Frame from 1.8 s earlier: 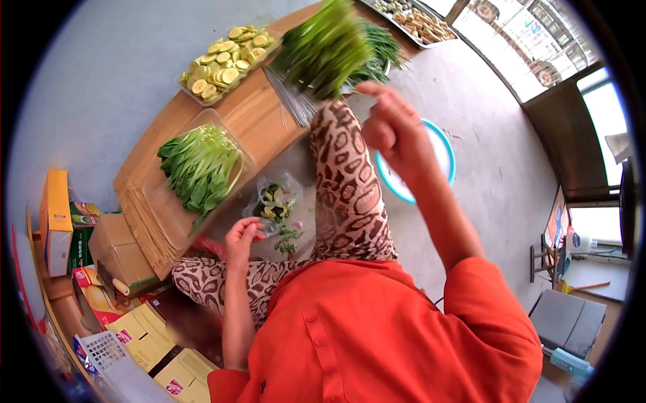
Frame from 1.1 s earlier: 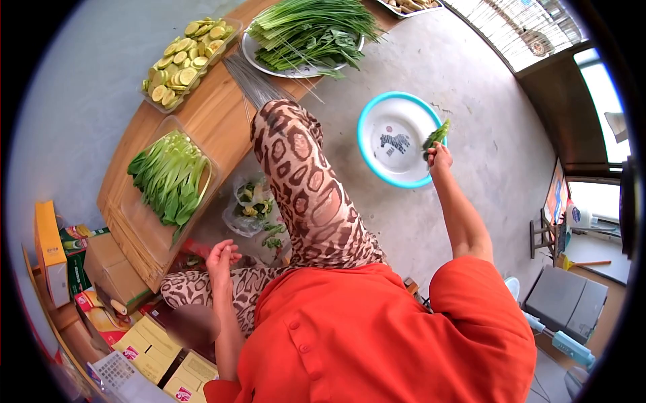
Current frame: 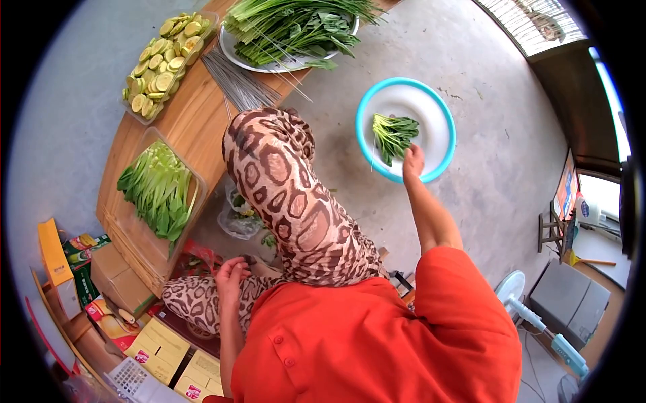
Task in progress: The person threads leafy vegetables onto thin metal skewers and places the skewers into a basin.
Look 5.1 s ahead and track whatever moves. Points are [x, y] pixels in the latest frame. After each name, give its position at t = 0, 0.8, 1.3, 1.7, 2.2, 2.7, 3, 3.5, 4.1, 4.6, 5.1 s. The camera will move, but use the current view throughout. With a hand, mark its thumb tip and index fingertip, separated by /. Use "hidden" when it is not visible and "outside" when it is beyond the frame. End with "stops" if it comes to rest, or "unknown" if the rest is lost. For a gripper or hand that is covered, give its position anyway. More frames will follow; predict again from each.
skewer of leafy greens: [394, 135] [415, 115] outside [108, 65] [95, 162] [106, 171] [106, 174] [104, 173] [111, 162] [107, 170] [111, 163]
white basin with blue rim: [406, 130] [430, 122] outside [97, 47] [88, 148] [102, 156] stops
left hand: [239, 264]/[243, 258] [233, 266]/[235, 260] [194, 272]/[196, 265] [144, 272]/[145, 264] [144, 250]/[141, 243] [142, 249]/[138, 242] [144, 250]/[140, 244] [144, 250]/[140, 243] [143, 249]/[138, 242] [145, 246]/[140, 238] [156, 247]/[151, 238]
right hand: [407, 150]/[410, 145] [428, 158]/[424, 160] [439, 61]/[439, 69] [182, 38]/[190, 35] [106, 137]/[116, 133] [112, 146]/[121, 147] [118, 143]/[126, 136] [105, 204]/[109, 199] [112, 193]/[116, 185] [103, 193]/[107, 187] [202, 116]/[210, 111]

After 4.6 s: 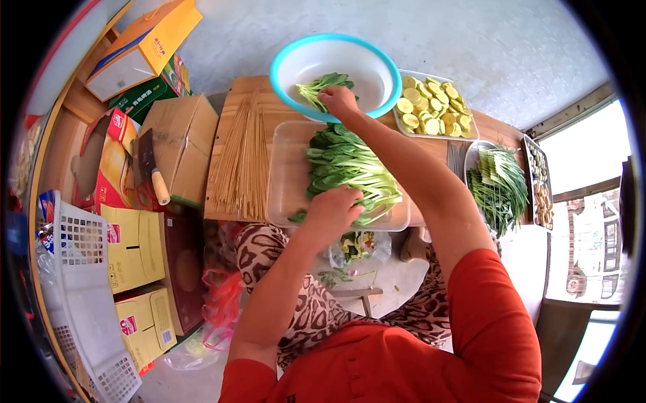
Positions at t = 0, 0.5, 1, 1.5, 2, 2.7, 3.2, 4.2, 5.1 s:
thin metal skewer: hidden hidden hidden [450, 204] [468, 190] [458, 191] [457, 184] [454, 182] [393, 215]
handful of leafy green stalks: hidden hidden hidden hidden hidden hidden [365, 152] [336, 123] [351, 198]
left hand: [362, 210]/[359, 197] [362, 220]/[360, 208] [360, 227]/[358, 216] [364, 224]/[363, 215] [368, 219]/[368, 212] [371, 172]/[378, 157] [371, 165]/[377, 156] [336, 99]/[329, 89] [354, 167]/[348, 161]
right hand: [319, 101]/[322, 101] [444, 188]/[445, 190] [446, 200]/[448, 203] [457, 193]/[458, 199] [462, 202]/[455, 198] [457, 205]/[446, 203] [455, 201]/[444, 201] [450, 204]/[440, 202] [408, 240]/[393, 234]

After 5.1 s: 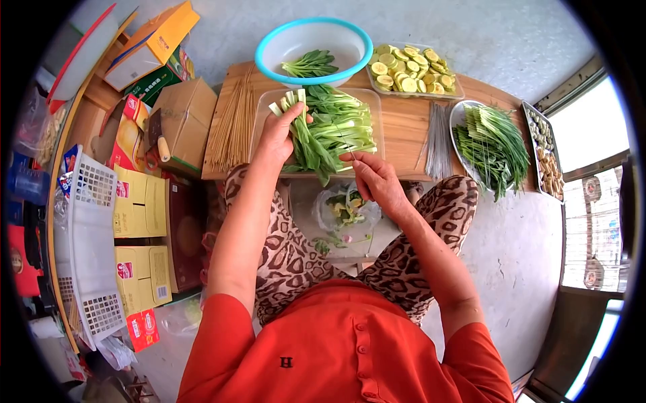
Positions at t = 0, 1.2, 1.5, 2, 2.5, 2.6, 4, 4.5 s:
left hand: [303, 105]/[301, 103] [307, 107]/[302, 99] [312, 111]/[308, 102] stops

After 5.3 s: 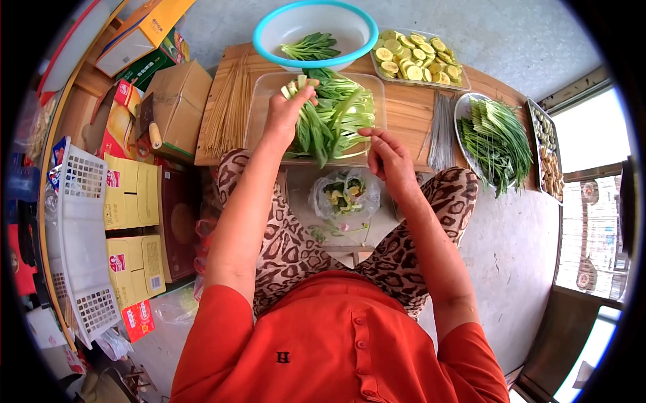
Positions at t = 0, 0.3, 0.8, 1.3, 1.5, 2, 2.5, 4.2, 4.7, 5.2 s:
thin metal skewer: [364, 115] [371, 116] [337, 128] [337, 126] [337, 126] [336, 126] [347, 114] hidden hidden [334, 123]
handful of leafy green stalks: [308, 120] [307, 120] [312, 121] [314, 120] [314, 120] [316, 120] [325, 122] [309, 125] stops
left hand: [313, 89]/[315, 84] [303, 91]/[307, 84] [309, 92]/[307, 87] [313, 92]/[310, 88] [313, 92]/[310, 87] [314, 92]/[312, 88] [328, 97]/[331, 95] [307, 89]/[311, 88] stops
right hand: [376, 139]/[361, 133] [382, 140]/[367, 133] [358, 154]/[344, 152] [357, 152]/[342, 150] [358, 151]/[342, 151] [357, 151]/[342, 150] [362, 139]/[346, 138] unknown

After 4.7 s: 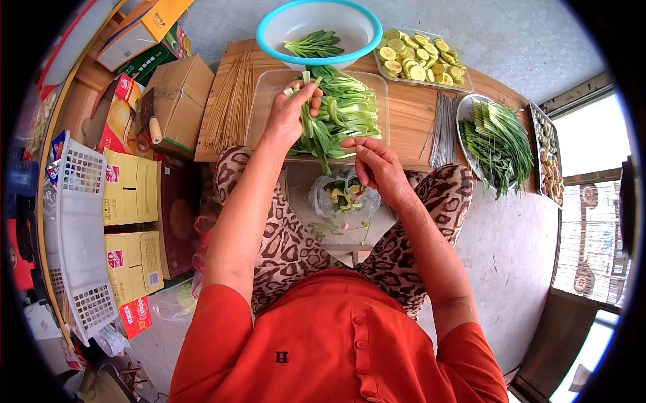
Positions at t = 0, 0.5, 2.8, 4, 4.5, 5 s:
thin metal skewer: hidden [338, 121] [338, 119] [367, 102] [358, 109] [339, 118]

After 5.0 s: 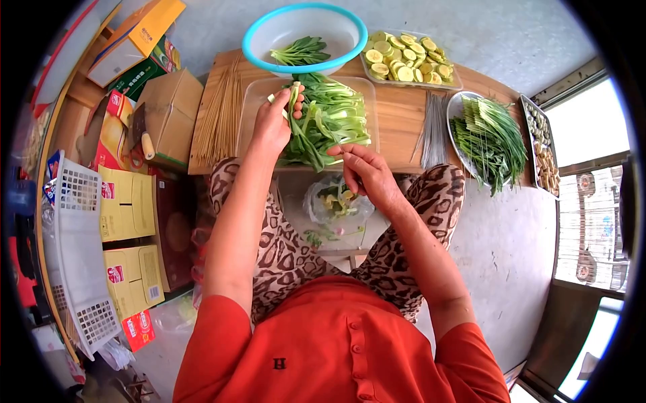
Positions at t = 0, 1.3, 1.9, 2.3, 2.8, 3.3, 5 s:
thin metal skewer: [325, 127] hidden [329, 130] [330, 130] [336, 122] [370, 108] [336, 123]
handful of leafy green stalks: [300, 130] [300, 131] [300, 133] [299, 135] [305, 141] [303, 136] [319, 129]
left hand: [287, 89]/[301, 88] [295, 92]/[301, 88] [296, 95]/[301, 91] [298, 99]/[303, 95] [308, 100]/[320, 103] [291, 100]/[295, 98] [315, 105]/[318, 98]

